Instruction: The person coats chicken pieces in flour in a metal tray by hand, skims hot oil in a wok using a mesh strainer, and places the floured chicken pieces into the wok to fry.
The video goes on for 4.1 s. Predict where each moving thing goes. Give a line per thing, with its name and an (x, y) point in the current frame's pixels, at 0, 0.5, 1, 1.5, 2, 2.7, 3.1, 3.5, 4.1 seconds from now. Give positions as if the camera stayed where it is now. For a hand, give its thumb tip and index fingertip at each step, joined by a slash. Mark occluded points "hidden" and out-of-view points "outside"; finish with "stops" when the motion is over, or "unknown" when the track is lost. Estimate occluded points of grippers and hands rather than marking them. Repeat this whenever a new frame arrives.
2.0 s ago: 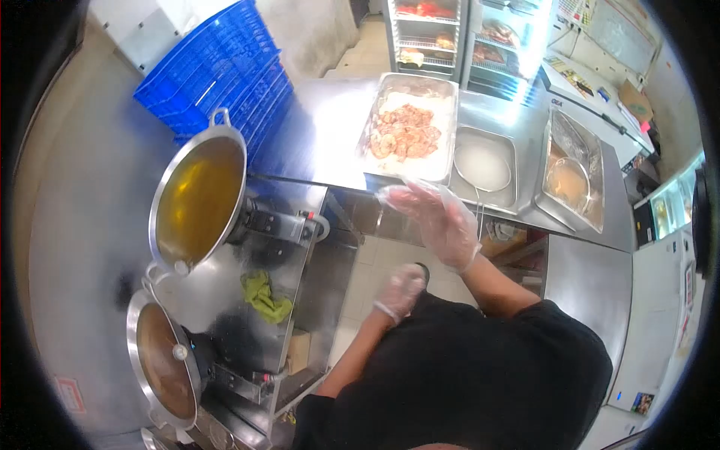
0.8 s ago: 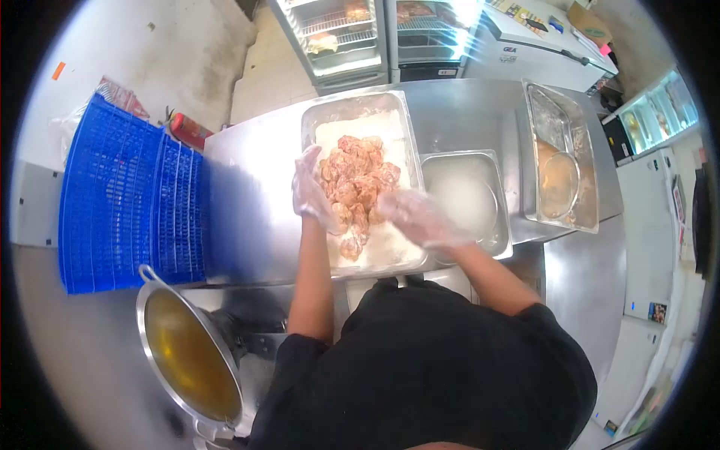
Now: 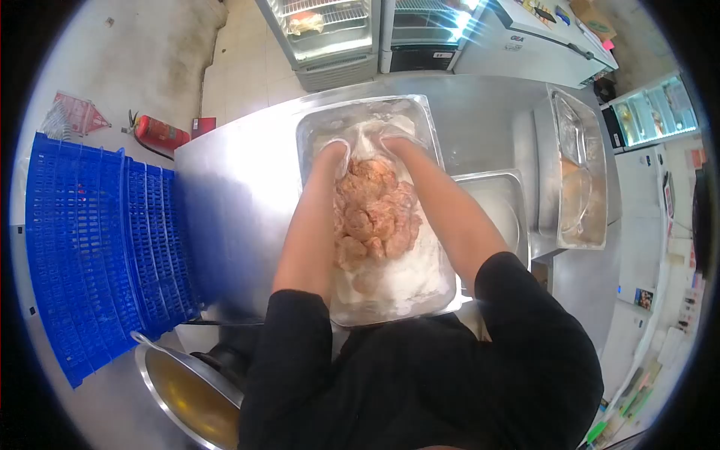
pile of raw chicken pieces: (374, 213) (374, 213) (374, 213) (374, 213) (363, 219) (367, 206) (364, 198) (366, 204) (368, 222)
left hand: (351, 131)/(347, 141) (352, 151)/(343, 154) (351, 260)/(341, 256) (364, 290)/(363, 290) (351, 287)/(331, 274) (347, 239)/(365, 237) (350, 248)/(364, 244) (322, 260)/(354, 240) (322, 248)/(349, 227)
right hand: (367, 133)/(371, 130) (412, 203)/(409, 194) (414, 273)/(420, 268) (393, 276)/(398, 277) (389, 232)/(374, 235) (385, 211)/(381, 218) (390, 199)/(394, 194) (349, 151)/(348, 139) (337, 210)/(341, 201)

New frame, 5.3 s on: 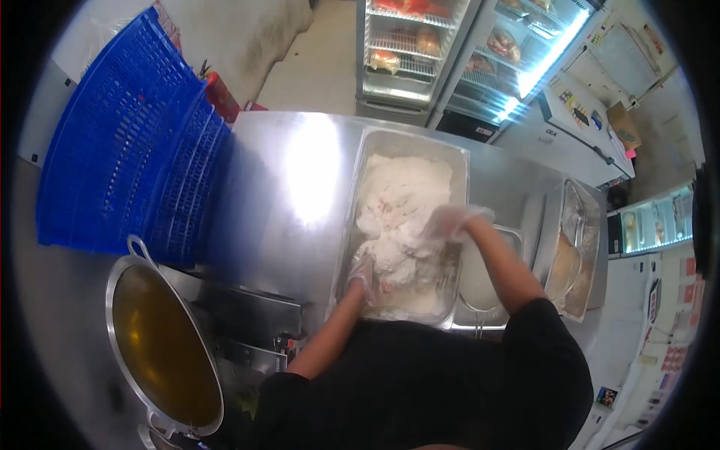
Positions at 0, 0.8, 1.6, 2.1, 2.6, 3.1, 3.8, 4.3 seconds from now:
left hand: (370, 253)/(378, 263) (367, 242)/(385, 235) (380, 244)/(390, 252) (370, 242)/(368, 250) (355, 241)/(389, 231) (382, 256)/(365, 243) (353, 246)/(381, 241) (390, 250)/(367, 240)
right hand: (426, 238)/(436, 235) (379, 233)/(382, 227) (414, 231)/(410, 232) (429, 198)/(421, 197) (373, 213)/(381, 211) (429, 200)/(433, 190) (359, 214)/(365, 208) (418, 216)/(419, 200)

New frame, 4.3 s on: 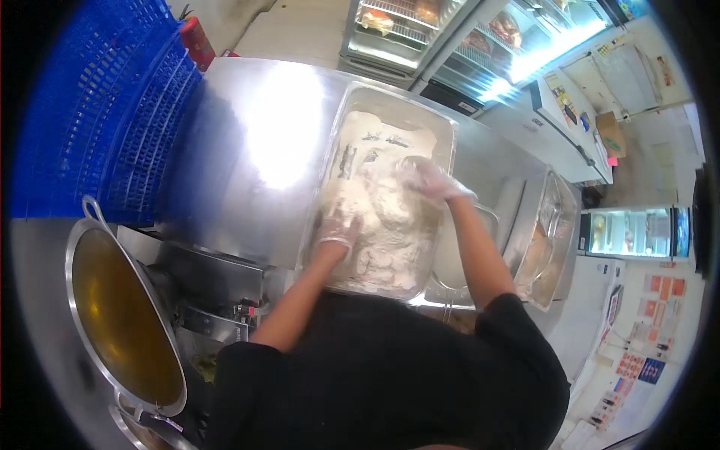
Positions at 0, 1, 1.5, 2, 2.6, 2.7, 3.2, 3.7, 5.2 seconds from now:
pile of raw chicken pieces: (380, 219) (381, 204) (374, 204) (389, 182) (377, 192) (379, 193) (381, 191) (382, 169) (369, 200)
left hand: (365, 217)/(339, 204) (362, 196)/(335, 182) (377, 231)/(353, 238) (368, 187)/(337, 173) (361, 261)/(364, 258) (363, 257)/(360, 258) (345, 175)/(369, 185) (388, 186)/(368, 179) (351, 233)/(340, 236)
right hand: (400, 183)/(401, 166) (421, 190)/(430, 189) (393, 225)/(397, 237) (437, 186)/(413, 179) (373, 254)/(367, 259) (380, 248)/(366, 253) (417, 172)/(429, 180) (395, 184)/(394, 174) (351, 119)/(356, 110)

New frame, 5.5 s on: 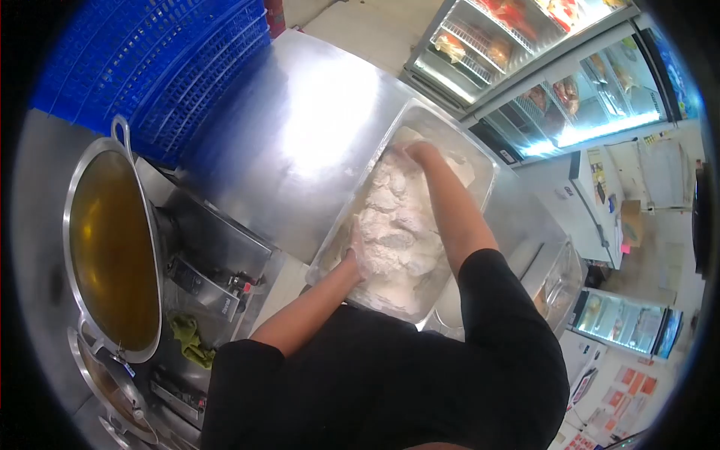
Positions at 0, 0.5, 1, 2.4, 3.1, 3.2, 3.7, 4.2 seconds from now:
pile of raw chicken pieces: (394, 219) (401, 226) (402, 229) (405, 236) (383, 243) (383, 241) (409, 243) (400, 244)
left hand: (363, 209)/(401, 213) (374, 211)/(377, 220) (387, 232)/(378, 233) (385, 208)/(395, 227) (349, 224)/(378, 227) (353, 218)/(384, 216) (387, 232)/(369, 214) (396, 226)/(373, 229)
right hand: (387, 155)/(395, 154) (418, 237)/(421, 208) (423, 198)/(425, 199) (422, 212)/(416, 209) (363, 188)/(366, 188) (369, 202)/(373, 204) (439, 195)/(447, 200) (421, 214)/(413, 216)

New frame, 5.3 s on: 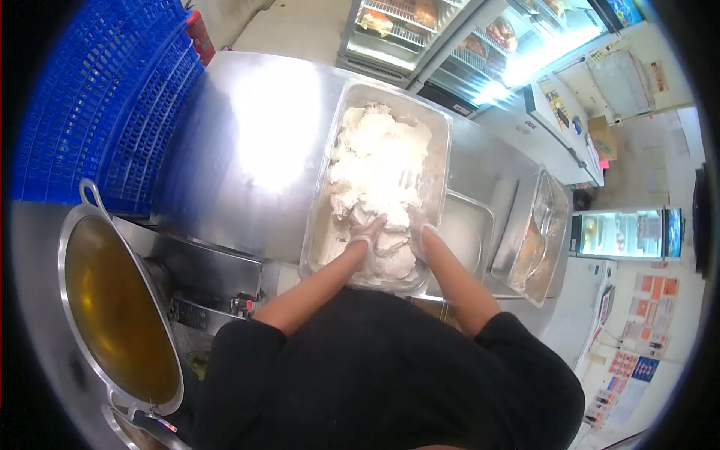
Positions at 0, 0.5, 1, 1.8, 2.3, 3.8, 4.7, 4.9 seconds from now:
pile of raw chicken pieces: (377, 191) (371, 195) (361, 194) (380, 192) (380, 207) (370, 197) (379, 222) (376, 210)
left hand: (380, 217)/(357, 216) (342, 221)/(336, 222) (338, 195)/(359, 192) (350, 203)/(359, 209) (370, 200)/(370, 207) (344, 192)/(358, 191) (345, 193)/(365, 199) (347, 197)/(352, 203)
right hand: (403, 201)/(397, 209) (366, 134)/(368, 122) (334, 154)/(339, 148) (393, 142)/(394, 136) (379, 188)/(367, 185) (393, 188)/(383, 169) (394, 196)/(383, 184) (406, 201)/(395, 186)

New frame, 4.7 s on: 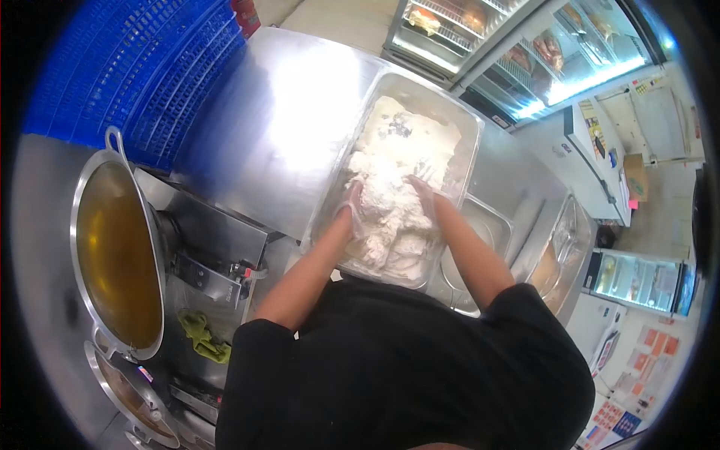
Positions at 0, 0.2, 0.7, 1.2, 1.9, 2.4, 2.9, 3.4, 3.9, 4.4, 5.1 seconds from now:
pile of raw chicken pieces: (390, 214) (389, 201) (375, 206) (384, 203) (387, 213) (400, 193) (383, 193) (399, 179) (392, 162) (390, 180) (383, 198)
left hand: (360, 178)/(380, 187) (362, 183)/(368, 191) (334, 201)/(363, 204) (353, 179)/(360, 182) (376, 199)/(368, 209) (374, 184)/(358, 178) (391, 229)/(380, 232) (393, 209)/(378, 186) (356, 180)/(368, 197) (384, 188)/(382, 199) (349, 192)/(367, 201)
right hand: (412, 191)/(402, 177) (419, 196)/(411, 178) (348, 161)/(349, 158) (407, 193)/(393, 179) (399, 185)/(388, 198) (434, 194)/(438, 189) (407, 220)/(404, 229) (426, 201)/(408, 198) (421, 140)/(425, 139) (405, 182)/(399, 168) (379, 137)/(383, 138)

